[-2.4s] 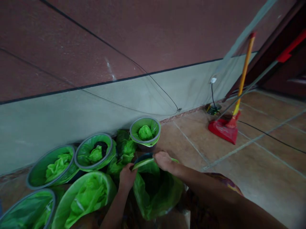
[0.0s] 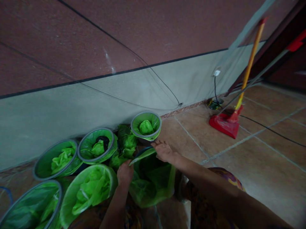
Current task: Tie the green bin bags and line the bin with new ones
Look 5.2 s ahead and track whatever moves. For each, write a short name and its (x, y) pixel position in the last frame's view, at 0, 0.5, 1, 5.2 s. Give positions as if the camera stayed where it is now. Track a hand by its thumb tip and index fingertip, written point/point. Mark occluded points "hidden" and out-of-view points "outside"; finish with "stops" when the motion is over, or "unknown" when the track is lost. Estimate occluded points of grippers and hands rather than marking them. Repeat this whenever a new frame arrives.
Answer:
green bin bag: (152, 178) (151, 176) (151, 175) (152, 168)
right hand: (156, 155)/(151, 148) (157, 148)/(157, 150) (154, 153)/(149, 143) (156, 145)/(156, 148)

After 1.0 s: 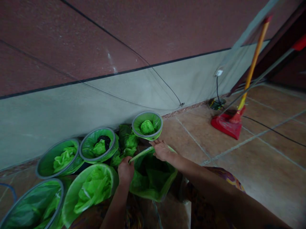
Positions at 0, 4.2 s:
green bin bag: (152, 175) (153, 168)
right hand: (155, 153)/(150, 143) (157, 145)/(157, 148)

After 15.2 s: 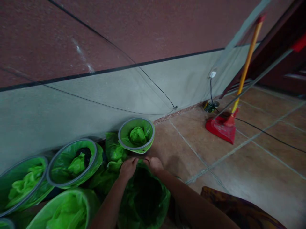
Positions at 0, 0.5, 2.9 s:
left hand: (136, 159)/(136, 160) (129, 169)/(126, 158) (135, 168)/(135, 161)
right hand: (144, 161)/(145, 163) (158, 164)/(157, 164) unknown

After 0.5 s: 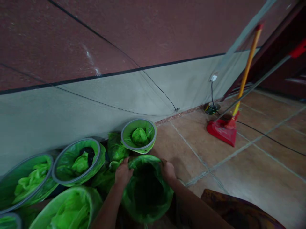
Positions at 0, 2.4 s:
left hand: (131, 169)/(129, 158) (137, 168)/(137, 161)

